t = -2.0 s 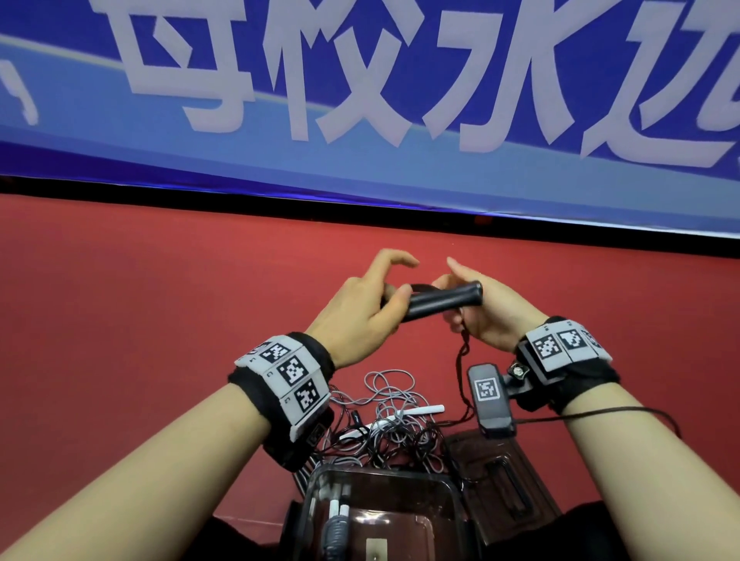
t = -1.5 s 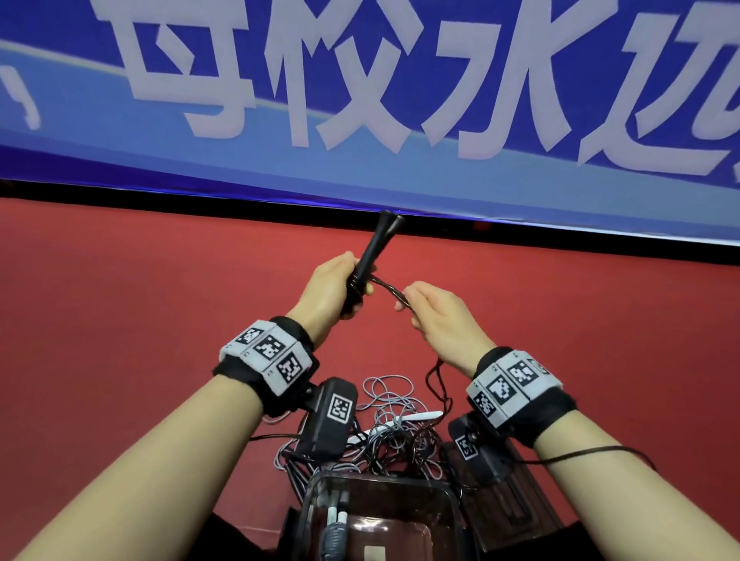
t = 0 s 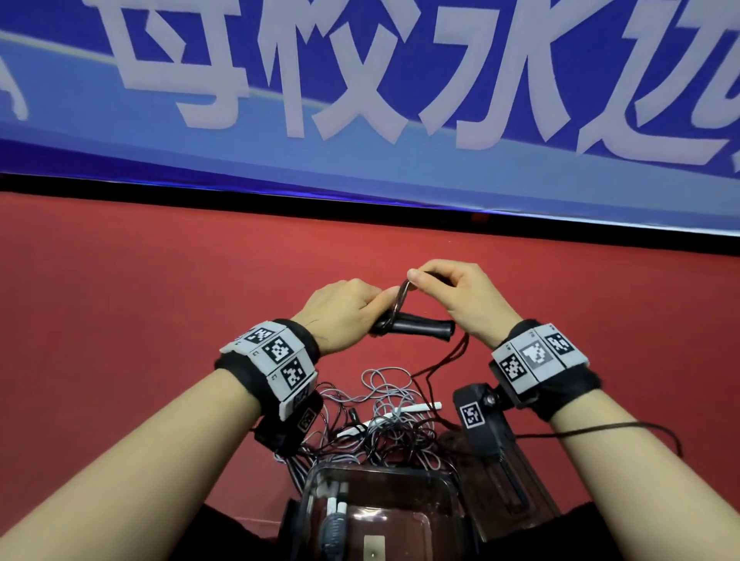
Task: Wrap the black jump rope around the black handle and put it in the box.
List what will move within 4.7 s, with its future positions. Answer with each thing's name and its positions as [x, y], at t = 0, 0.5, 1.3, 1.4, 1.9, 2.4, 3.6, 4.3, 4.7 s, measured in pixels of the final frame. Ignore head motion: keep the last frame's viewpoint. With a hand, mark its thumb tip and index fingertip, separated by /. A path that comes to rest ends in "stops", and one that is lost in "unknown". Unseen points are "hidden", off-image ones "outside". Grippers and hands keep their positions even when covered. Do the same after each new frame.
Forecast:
black jump rope with black handles: [391, 323] [406, 311] [353, 284] [348, 290] [359, 305] [384, 321] [375, 270] [330, 276] [356, 291]
left hand: [399, 283]/[372, 328] [424, 303]/[417, 273] [347, 260]/[351, 282] [342, 267]/[342, 290] [359, 277]/[344, 301] [419, 318]/[372, 335] [372, 255]/[380, 282] [334, 256]/[328, 274] [361, 280]/[358, 286]
right hand: [407, 273]/[406, 290] [432, 260]/[421, 296] [380, 307]/[373, 327] [376, 317]/[373, 330] [373, 316]/[414, 333] [418, 279]/[416, 298] [395, 286]/[392, 323] [384, 295]/[398, 315] [390, 292]/[394, 312]

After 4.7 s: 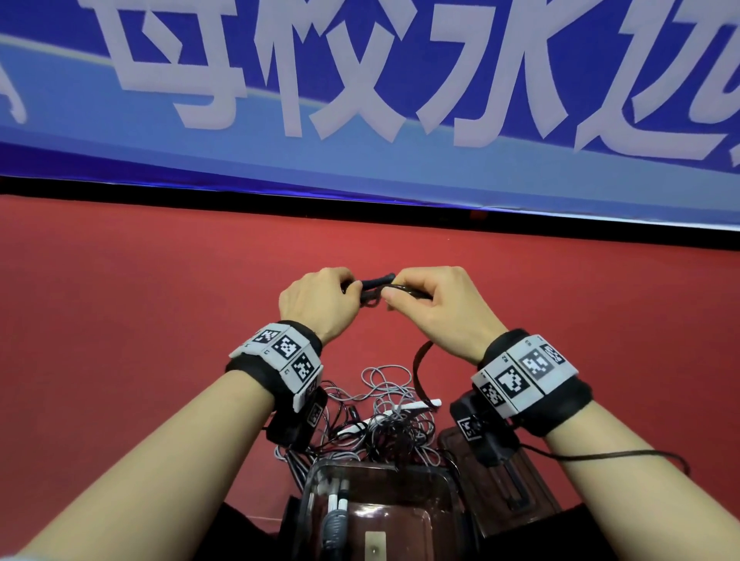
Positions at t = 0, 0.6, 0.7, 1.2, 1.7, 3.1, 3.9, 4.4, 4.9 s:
black jump rope with black handles: [353, 289] [400, 308] [403, 311] [390, 286] [374, 271] [387, 316] [401, 296] [396, 295] [380, 275]
left hand: [358, 278]/[356, 284] [435, 306]/[406, 327] [442, 323]/[404, 328] [396, 271]/[398, 269] [368, 256]/[375, 232] [422, 322]/[396, 331] [405, 291]/[406, 305] [401, 293]/[400, 290] [382, 266]/[393, 265]
right hand: [387, 289]/[390, 309] [436, 262]/[435, 285] [433, 268]/[435, 293] [415, 284]/[412, 319] [397, 294]/[380, 277] [414, 278]/[416, 299] [430, 266]/[415, 290] [417, 299]/[421, 327] [393, 297]/[396, 310]

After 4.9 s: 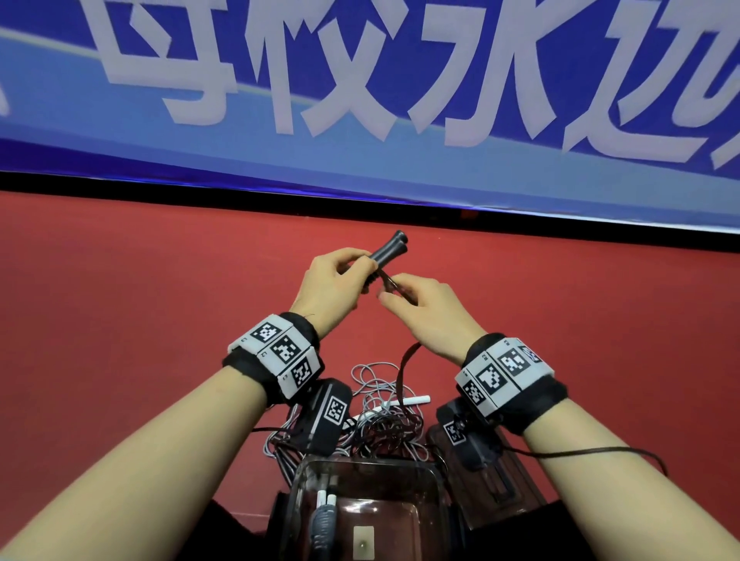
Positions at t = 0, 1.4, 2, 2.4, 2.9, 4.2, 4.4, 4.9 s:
black jump rope with black handles: [368, 271] [374, 321] [380, 284] [360, 280] [359, 276] [375, 283] [374, 281] [367, 289]
left hand: [369, 261]/[380, 261] [412, 344]/[385, 319] [389, 278]/[394, 291] [366, 256]/[383, 253] [361, 244]/[370, 281] [384, 242]/[394, 276] [379, 241]/[391, 277] [383, 247]/[384, 276]
right hand: [380, 292]/[383, 305] [406, 264]/[419, 292] [415, 270]/[408, 292] [394, 275]/[391, 316] [381, 288]/[402, 309] [394, 284]/[382, 294] [392, 278]/[377, 288] [387, 280]/[377, 280]

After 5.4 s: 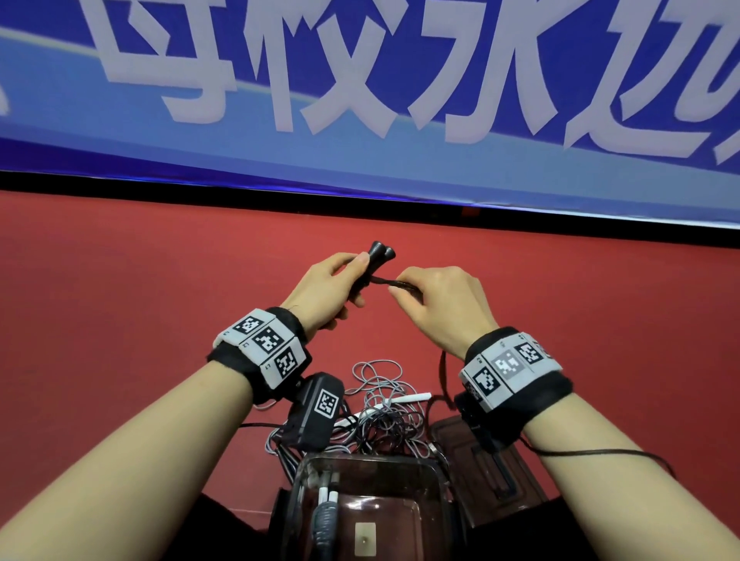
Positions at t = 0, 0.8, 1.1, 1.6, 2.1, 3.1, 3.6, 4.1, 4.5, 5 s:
black jump rope with black handles: [357, 282] [368, 307] [372, 312] [383, 300] [369, 281] [369, 310] [378, 322] [373, 285] [357, 289] [343, 280]
left hand: [365, 250]/[372, 261] [403, 317]/[377, 312] [407, 322]/[373, 323] [414, 292]/[406, 312] [384, 262]/[388, 268] [383, 299]/[381, 289] [414, 322]/[382, 318] [391, 259]/[389, 252] [362, 243]/[365, 272] [342, 234]/[353, 264]
right hand: [391, 284]/[397, 289] [394, 282]/[399, 291] [389, 295]/[394, 303] [412, 267]/[419, 292] [392, 286]/[377, 287] [391, 263]/[393, 293] [402, 262]/[401, 292] [406, 267]/[400, 309] [385, 291]/[370, 312] [380, 294]/[378, 309]

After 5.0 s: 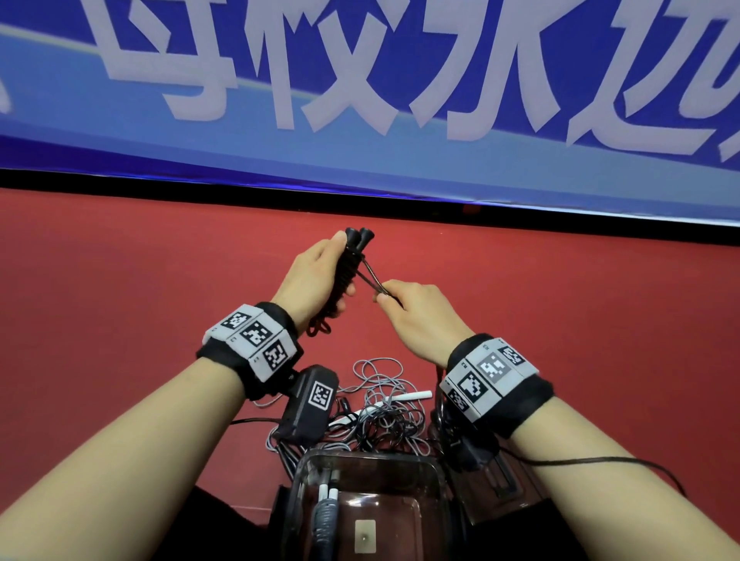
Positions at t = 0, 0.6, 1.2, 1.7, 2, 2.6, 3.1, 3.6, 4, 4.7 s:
black jump rope with black handles: [342, 278] [349, 285] [349, 284] [376, 327] [378, 333] [370, 296] [347, 283] [336, 277] [356, 294] [389, 347]
left hand: [341, 231]/[352, 261] [355, 243]/[358, 274] [358, 272]/[349, 270] [387, 321]/[378, 315] [406, 341]/[384, 326] [380, 255]/[389, 254] [341, 250]/[366, 273] [336, 246]/[342, 263] [365, 272]/[359, 299] [418, 366]/[413, 349]
right hand: [379, 291]/[378, 307] [375, 285]/[389, 308] [381, 293]/[368, 306] [382, 309]/[411, 298] [391, 307]/[431, 315] [381, 301]/[380, 328] [376, 281]/[375, 325] [370, 293]/[368, 297] [364, 310]/[378, 305] [374, 326]/[409, 311]

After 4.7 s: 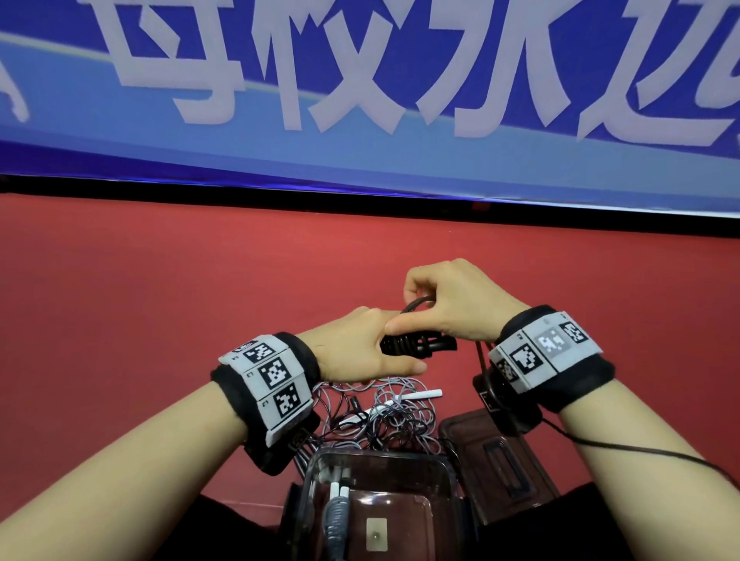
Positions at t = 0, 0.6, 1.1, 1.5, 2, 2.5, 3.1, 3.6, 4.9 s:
black jump rope with black handles: [398, 345] [379, 290] [380, 308] [390, 320] [356, 288] [344, 286] [358, 310] [392, 344] [392, 297]
left hand: [428, 364]/[423, 347] [409, 255]/[410, 269] [418, 283]/[408, 302] [433, 299]/[417, 318] [387, 262]/[377, 287] [372, 256]/[364, 277] [382, 263]/[373, 300] [434, 280]/[431, 342] [420, 265]/[393, 267]
right hand: [383, 324]/[418, 309] [398, 295]/[392, 302] [416, 297]/[413, 300] [444, 280]/[437, 291] [451, 235]/[419, 263] [376, 317]/[388, 327] [352, 317]/[369, 316] [388, 310]/[403, 299] [405, 278]/[398, 281]

